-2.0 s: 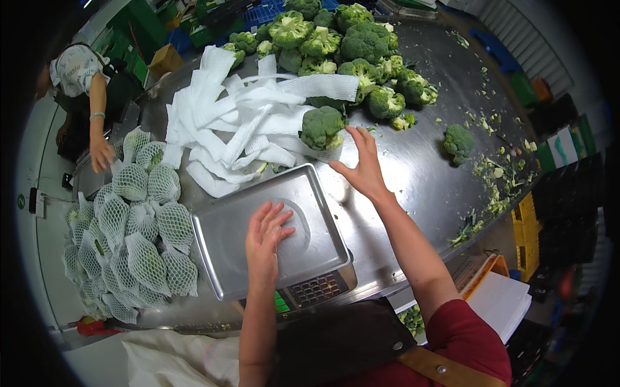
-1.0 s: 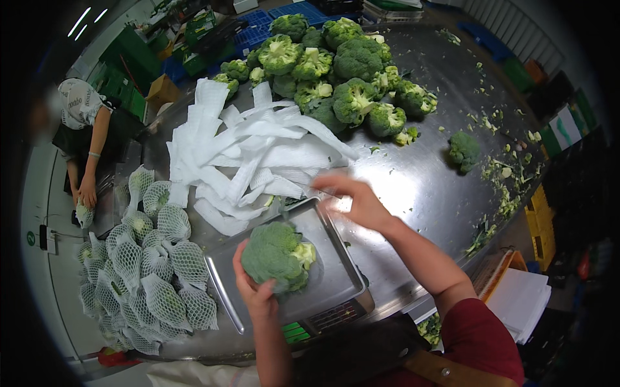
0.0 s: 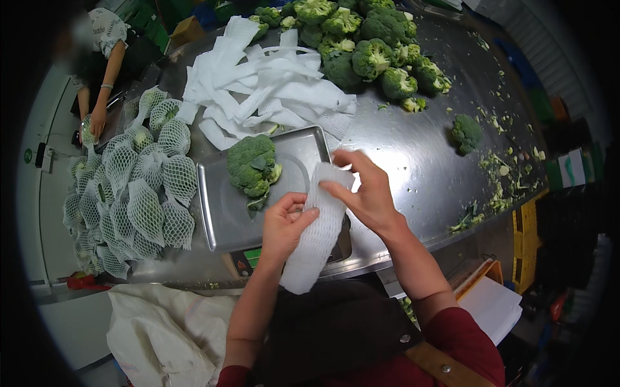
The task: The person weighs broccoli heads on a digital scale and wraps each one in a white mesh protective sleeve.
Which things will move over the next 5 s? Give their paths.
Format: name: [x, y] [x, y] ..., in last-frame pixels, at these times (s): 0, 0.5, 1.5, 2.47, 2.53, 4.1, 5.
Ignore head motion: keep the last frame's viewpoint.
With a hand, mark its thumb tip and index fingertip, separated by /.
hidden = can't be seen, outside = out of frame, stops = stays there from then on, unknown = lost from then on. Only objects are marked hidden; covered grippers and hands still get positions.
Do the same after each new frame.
broccoli head: [254, 166] [254, 166] [254, 166] [257, 248] [239, 248] hidden hidden
broccoli head: [466, 134] [466, 134] [466, 134] [466, 134] [466, 134] [269, 166] [242, 185]
white mesh sleeve: [317, 227] [381, 238] [252, 252] [238, 247] [227, 244] hidden hidden
white mesh sleeve: hidden hidden hidden hidden hidden [309, 83] [258, 184]
left hand: [313, 210]/[313, 199] [312, 229]/[310, 215] [247, 226]/[264, 222] [234, 227]/[252, 216] [222, 233]/[238, 219] [239, 197]/[226, 176] [248, 182]/[262, 164]
right hand: [333, 183]/[341, 150] [350, 184]/[342, 181] [284, 226]/[272, 229] [284, 195]/[268, 213] [274, 216]/[263, 231] [284, 199]/[268, 153] [300, 243]/[290, 232]

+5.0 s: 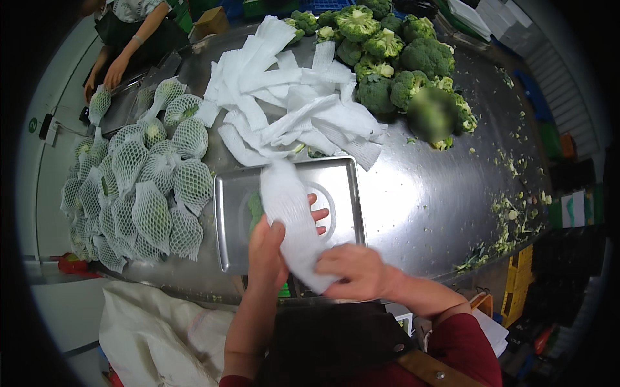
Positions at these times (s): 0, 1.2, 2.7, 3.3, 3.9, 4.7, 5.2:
broccoli head: [260, 210] [260, 210] [269, 284] [84, 203] hidden hidden hidden
broccoli head: [410, 90] [410, 90] [410, 90] [410, 90] [413, 92] [277, 206] [279, 217]
white mesh sleeve: [295, 227] [356, 322] [266, 290] [81, 202] hidden hidden hidden
left hand: [283, 222]/[295, 199] [274, 262]/[280, 263] [256, 258]/[276, 235] [94, 214]/[92, 200] [81, 175]/[81, 167] [282, 230]/[253, 179] [284, 233]/[246, 188]
right hand: [328, 285]/[323, 277] [336, 257]/[317, 256] [318, 258]/[294, 269] [283, 249]/[277, 256] [419, 104]/[431, 100] [334, 165]/[333, 160] [333, 133]/[330, 124]

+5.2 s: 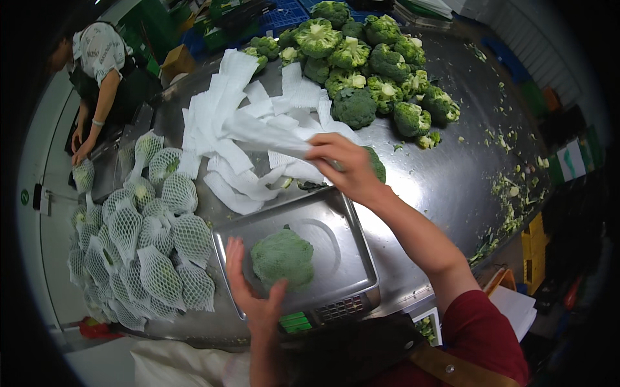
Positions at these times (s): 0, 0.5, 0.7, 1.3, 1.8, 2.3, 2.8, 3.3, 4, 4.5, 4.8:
broccoli head: [283, 259] [283, 259] [283, 259] [283, 259] [283, 259] [283, 259] [313, 325] [130, 264] hidden hidden hidden
broccoli head: [372, 165] [372, 165] [372, 165] [372, 165] [372, 165] [372, 165] [372, 165] [372, 165] [382, 164] [281, 259] [267, 263]
white mesh sleeve: [271, 135] [358, 254] [360, 281] [388, 315] [345, 341] [292, 261] [310, 325] [126, 265] hidden hidden hidden
white mesh sleeve: hidden [360, 234] [404, 207] [387, 238] [387, 238] [387, 238] [387, 238] [387, 238] [387, 238] [375, 233] [385, 227]
left hand: [291, 280]/[244, 244] [357, 260]/[349, 254] [360, 270]/[355, 262] [379, 281]/[368, 255] [314, 309]/[326, 306] [252, 264]/[245, 252] [268, 295]/[293, 288] [110, 282]/[112, 264] [197, 241]/[196, 221] [281, 276]/[245, 249] [272, 279]/[233, 265]
right hand: [319, 167]/[314, 158] [397, 246]/[395, 238] [429, 221]/[430, 211] [379, 270]/[378, 256] [365, 304]/[346, 309] [322, 243]/[313, 229] [345, 274]/[319, 287] [303, 283]/[297, 279] [393, 151]/[394, 143] [376, 231]/[378, 213] [394, 234]/[398, 226]

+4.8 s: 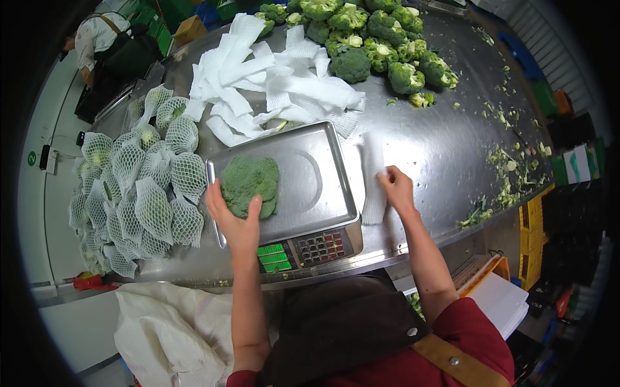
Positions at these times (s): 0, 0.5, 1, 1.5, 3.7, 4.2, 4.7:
broccoli head: [250, 186] [257, 185] [257, 185] [257, 185] [93, 167] hidden hidden
broccoli head: [405, 78] [405, 78] [405, 78] [405, 78] [405, 78] [402, 79] [283, 165]
white mesh sleeve: [374, 179] [330, 236] [380, 252] [270, 274] [94, 168] hidden hidden
left hand: [253, 200]/[218, 183] [337, 217]/[336, 206] [328, 216]/[321, 193] [245, 244]/[268, 232] [88, 182]/[84, 182] [145, 168]/[147, 154] [295, 192]/[255, 154]
right hand: [380, 181]/[385, 174] [349, 197]/[362, 163] [337, 198]/[333, 190] [291, 220]/[277, 229] [350, 127]/[346, 129] [402, 91]/[412, 74] [311, 167]/[308, 158]

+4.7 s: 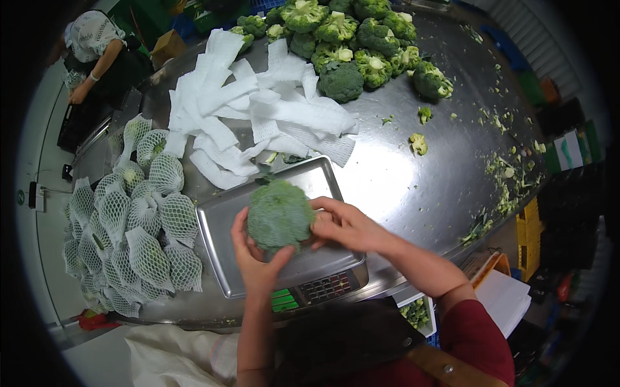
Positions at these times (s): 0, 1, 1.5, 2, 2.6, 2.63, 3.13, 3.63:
broccoli head: [280, 216] [267, 213] [267, 213] [267, 213] [267, 213] [267, 213] [286, 282] [250, 294]
white mesh sleeve: [310, 115] [307, 150] [331, 304] [385, 290] [288, 264] [286, 260] [282, 302] [244, 300]
left hand: [298, 249]/[249, 208] [275, 263]/[240, 227] [326, 273]/[328, 256] [309, 278]/[312, 272] [248, 256]/[242, 247] [243, 249]/[235, 239] [239, 261]/[273, 247] [237, 282]/[244, 260]
right hand: [313, 221]/[307, 206] [339, 209]/[340, 191] [327, 253]/[324, 219] [342, 244]/[332, 230] [320, 241]/[307, 228] [318, 234]/[306, 216] [312, 260]/[299, 270] [282, 276]/[274, 276]

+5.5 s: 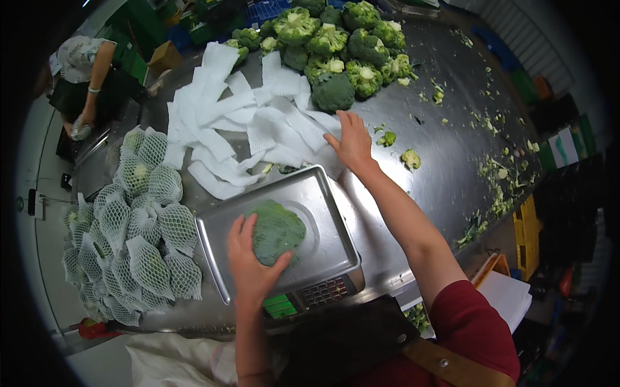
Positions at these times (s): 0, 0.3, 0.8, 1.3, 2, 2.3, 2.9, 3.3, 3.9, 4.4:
broccoli head: [274, 232] [274, 233] [271, 232] [271, 232] [271, 232] [271, 232] [298, 329] [255, 309] [81, 216] [81, 216]
white mesh sleeve: [325, 124] [322, 125] [313, 297] [370, 312] [325, 325] [286, 252] [295, 330] [253, 310] [81, 216] [81, 216]
left hand: [287, 254]/[254, 218] [284, 248]/[249, 211] [317, 269]/[317, 248] [334, 266]/[330, 243] [301, 293]/[313, 291] [240, 241]/[230, 232] [261, 290]/[297, 275] [229, 290]/[244, 268] [77, 259]/[81, 252] [129, 219]/[130, 205]
right hand: [333, 130]/[340, 125] [345, 162]/[345, 153] [336, 270]/[336, 215] [338, 251]/[327, 241] [341, 271]/[322, 274] [317, 233]/[312, 214] [321, 281]/[298, 294] [284, 295]/[275, 304] [349, 145]/[345, 150] [333, 112]/[353, 87]

